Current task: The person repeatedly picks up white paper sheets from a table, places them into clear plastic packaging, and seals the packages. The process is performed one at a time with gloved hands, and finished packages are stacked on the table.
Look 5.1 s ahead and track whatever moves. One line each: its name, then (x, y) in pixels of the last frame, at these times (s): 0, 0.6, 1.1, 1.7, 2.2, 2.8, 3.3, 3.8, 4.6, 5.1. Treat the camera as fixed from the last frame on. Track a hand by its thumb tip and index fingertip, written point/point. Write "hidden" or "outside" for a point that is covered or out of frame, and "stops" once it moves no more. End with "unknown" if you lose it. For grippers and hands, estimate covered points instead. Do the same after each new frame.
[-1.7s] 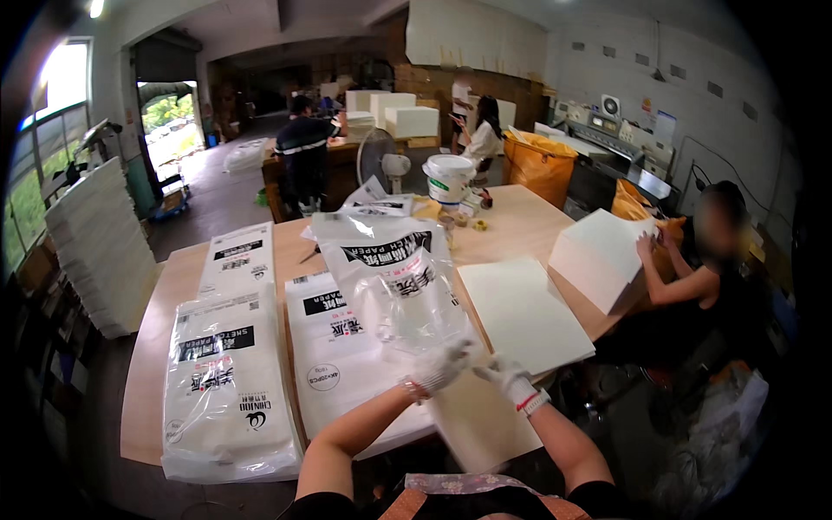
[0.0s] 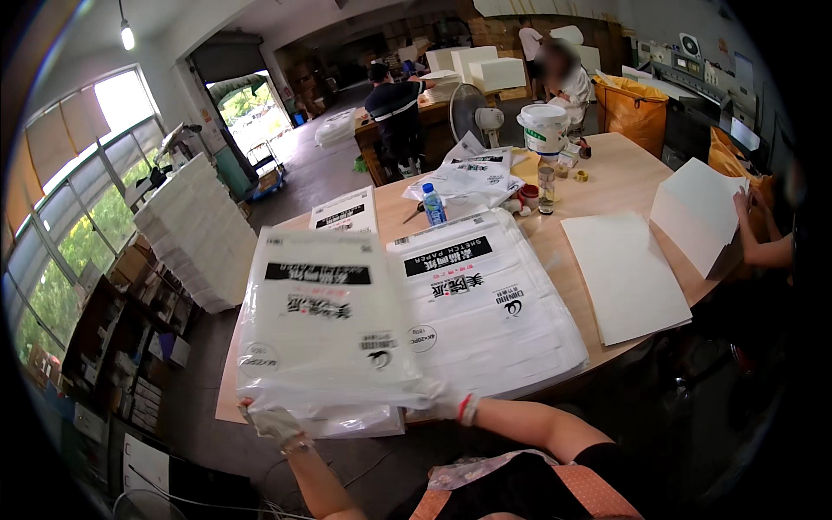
clear printed plastic bag: (325, 318) (326, 341) (326, 341) (326, 341) (326, 341) (326, 341) (326, 341) (326, 341) (326, 341) hidden
clear printed plastic bag: (474, 299) (474, 299) (474, 299) (474, 299) (475, 303) (501, 295) (496, 278) (522, 335) (524, 339) (370, 308)
batch of white paper sheets: (624, 276) (624, 276) (650, 263) (643, 332) (630, 345) (544, 379) (527, 396) hidden hidden hidden
left hand: (249, 406)/(248, 398) (388, 473)/(386, 471) (572, 366)/(574, 365) (596, 390)/(593, 359) (480, 355)/(468, 344) (505, 250)/(509, 250) (545, 374)/(547, 351) (457, 439)/(451, 431) (463, 444)/(468, 438) (297, 422)/(299, 415)
right hand: (411, 405)/(403, 392) (601, 336)/(619, 309) (621, 297)/(622, 299) (640, 359)/(625, 366) (629, 383)/(631, 381) (579, 421)/(597, 413) (581, 317)/(591, 298) (604, 395)/(606, 385) (624, 417)/(627, 406) (473, 368)/(459, 364)

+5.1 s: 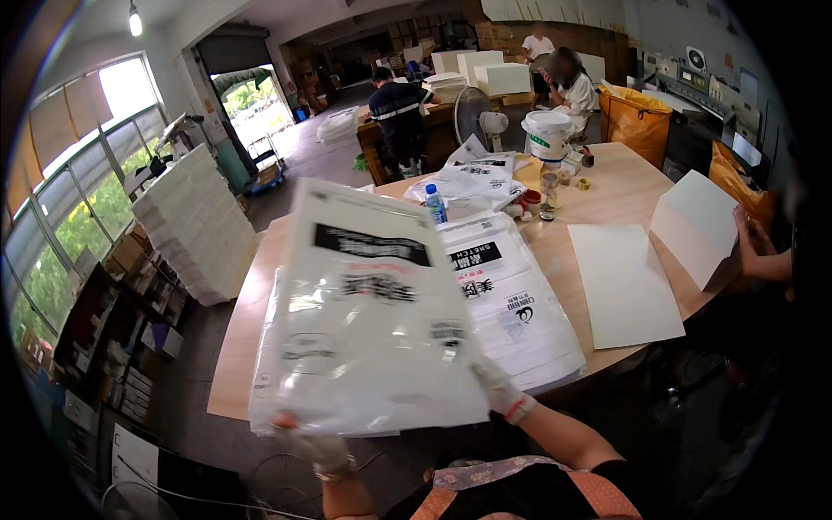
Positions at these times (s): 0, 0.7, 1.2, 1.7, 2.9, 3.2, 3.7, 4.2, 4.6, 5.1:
clear printed plastic bag: (370, 305) (323, 335) stops
clear printed plastic bag: (501, 299) (501, 299) (501, 299) (501, 299) (493, 287) (488, 283) (508, 274) (529, 344) (528, 334) (536, 345)
batch of white paper sheets: (624, 283) (624, 283) (634, 294) (617, 344) (555, 379) (552, 388) (523, 382) hidden hidden hidden
left hand: (292, 419)/(294, 412) (368, 433)/(366, 431) (500, 419)/(494, 417) (586, 359)/(590, 355) (505, 287)/(502, 293) (572, 325)/(579, 316) (496, 339)/(500, 326) (447, 459)/(445, 445) (457, 440)/(454, 441) (469, 435)/(476, 431)
right hand: (472, 371)/(458, 366) (569, 315)/(576, 304) (616, 369)/(621, 357) (631, 370)/(626, 373) (592, 441)/(602, 433) (569, 402)/(584, 391) (578, 311)/(584, 284) (597, 409)/(601, 385) (617, 377)/(620, 351) (630, 399)/(623, 396)

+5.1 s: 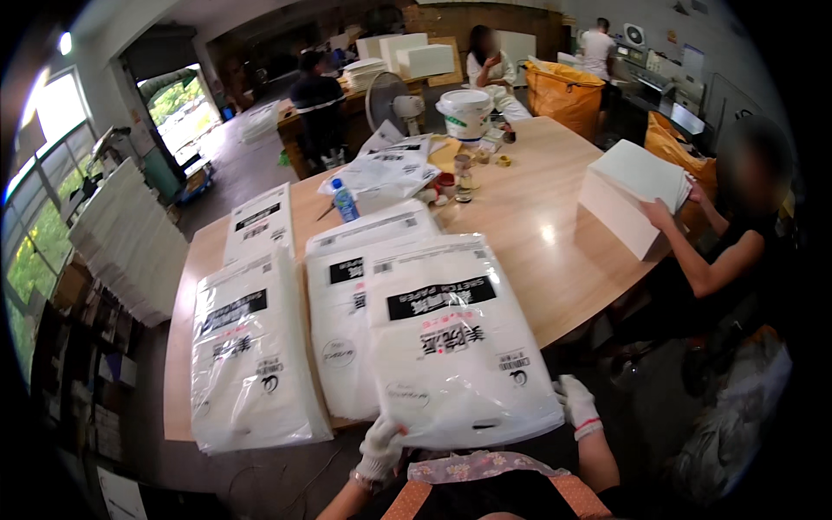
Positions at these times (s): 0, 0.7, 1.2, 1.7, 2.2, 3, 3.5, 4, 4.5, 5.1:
clear printed plastic bag: (455, 338) (247, 345) (250, 349) (250, 349) (250, 349) (250, 349) (250, 349) (250, 349) (250, 349) hidden
clear printed plastic bag: (338, 312) (338, 312) (338, 312) (338, 312) (338, 312) (392, 295) (438, 269) (427, 272) (443, 337) (273, 310)
batch of white paper sheets: hidden hidden (549, 263) (564, 265) (544, 332) (497, 371) (500, 384) (451, 382) hidden hidden
left hand: (395, 436)/(400, 432) (203, 425)/(199, 421) (364, 472)/(360, 468) (498, 368)/(503, 367) (530, 388)/(526, 356) (414, 314)/(418, 319) (505, 345)/(510, 325) (373, 360)/(367, 350) (390, 451)/(392, 451) (218, 434)/(209, 427)
right hand: (569, 383)/(561, 379) (301, 420)/(309, 425) (536, 357)/(541, 324) (552, 331)/(551, 330) (571, 353)/(557, 358) (536, 427)/(544, 422) (508, 352)/(521, 333) (518, 320)/(517, 307) (546, 389)/(540, 376) (376, 369)/(367, 366)

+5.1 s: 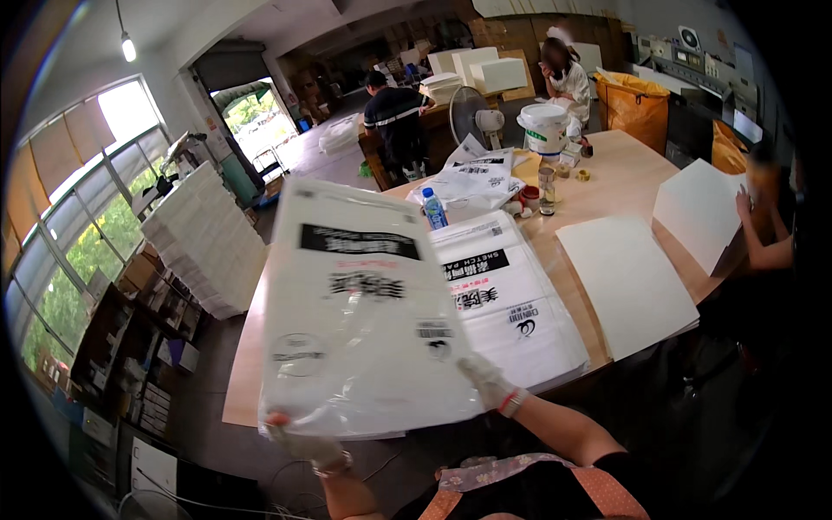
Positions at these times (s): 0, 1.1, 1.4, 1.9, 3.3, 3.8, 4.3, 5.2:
clear printed plastic bag: (364, 305) (326, 340) (326, 340) (326, 340) (326, 340) (326, 340) (326, 340) hidden
clear printed plastic bag: (504, 305) (504, 305) (504, 305) (504, 305) (509, 280) (516, 305) (525, 340) (328, 332)
batch of white paper sheets: (627, 283) (630, 282) (626, 305) (625, 339) (534, 388) (532, 407) hidden hidden
left hand: (294, 417)/(285, 410) (540, 406)/(539, 400) (595, 341)/(602, 338) (613, 414)/(620, 375) (535, 343)/(541, 320) (454, 392)/(453, 383) (452, 457)/(454, 452) (266, 414)/(268, 411)
right hand: (462, 366)/(452, 364) (618, 343)/(627, 322) (632, 337)/(632, 330) (632, 374)/(625, 375) (582, 306)/(598, 287) (604, 359)/(599, 344) (617, 417)/(609, 404) (390, 407)/(387, 405)

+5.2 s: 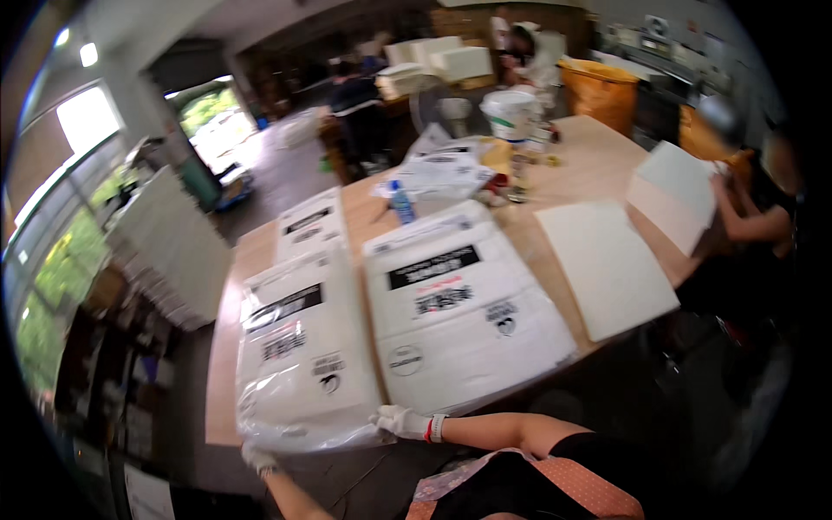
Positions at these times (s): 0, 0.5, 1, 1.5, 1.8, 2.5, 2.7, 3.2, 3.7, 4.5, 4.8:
batch of white paper sheets: (606, 266) (607, 258) (637, 270) (615, 328) (614, 343) (602, 276) (597, 285) (563, 304) (548, 314) (554, 327) (544, 336)
batch of white paper sheets: hidden hidden (655, 214) (655, 214) (655, 214) (651, 256) (618, 261) (602, 264) (598, 268) (606, 265) (606, 265)
left hand: (250, 438)/(251, 435) (421, 476)/(417, 475) (580, 327)/(584, 325) (552, 365)/(550, 354) (529, 377)/(530, 361) (536, 339)/(531, 317) (513, 346)/(504, 315) (481, 394)/(464, 362) (467, 405)/(450, 377) (461, 405)/(450, 374) (462, 389)/(443, 360)
right hand: (376, 420)/(372, 418) (584, 344)/(599, 312) (610, 328)/(608, 323) (634, 350)/(629, 345) (650, 346)/(640, 345) (655, 244)/(657, 249) (643, 254)/(646, 258) (641, 249)/(643, 254) (639, 248)/(643, 254) (590, 354)/(583, 341) (588, 331)/(580, 337)

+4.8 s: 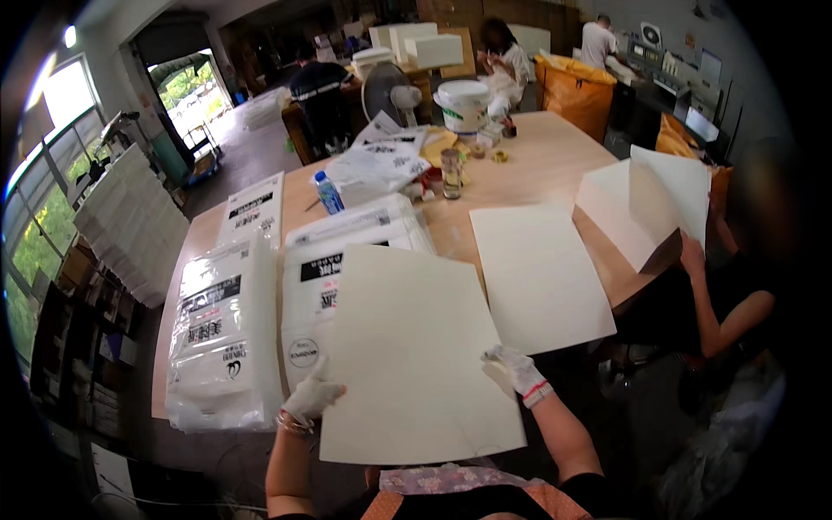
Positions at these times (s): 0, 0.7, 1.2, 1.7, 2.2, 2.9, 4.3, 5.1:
clear printed plastic bag: (315, 286) (354, 306) (365, 307) (413, 294) (389, 238) (392, 339) (222, 339) (222, 339)
batch of white paper sheets: (419, 354) (454, 347) (454, 376) (472, 406) (430, 372) hidden hidden hidden
batch of white paper sheets: hidden hidden hidden (526, 280) (526, 280) (526, 280) (537, 271) (534, 349)
left hand: (343, 389)/(333, 356) (375, 378)/(371, 367) (398, 327)/(400, 334) (475, 372)/(487, 347) (351, 330)/(352, 317) (327, 444)/(329, 446) (354, 441)/(349, 435) (501, 407)/(508, 374)
right hand: (501, 349)/(492, 352) (471, 376)/(487, 377) (487, 449)/(492, 448) (480, 397)/(490, 389) (485, 290)/(492, 278) (505, 423)/(500, 412) (531, 354)/(543, 332) (555, 370)/(541, 370)

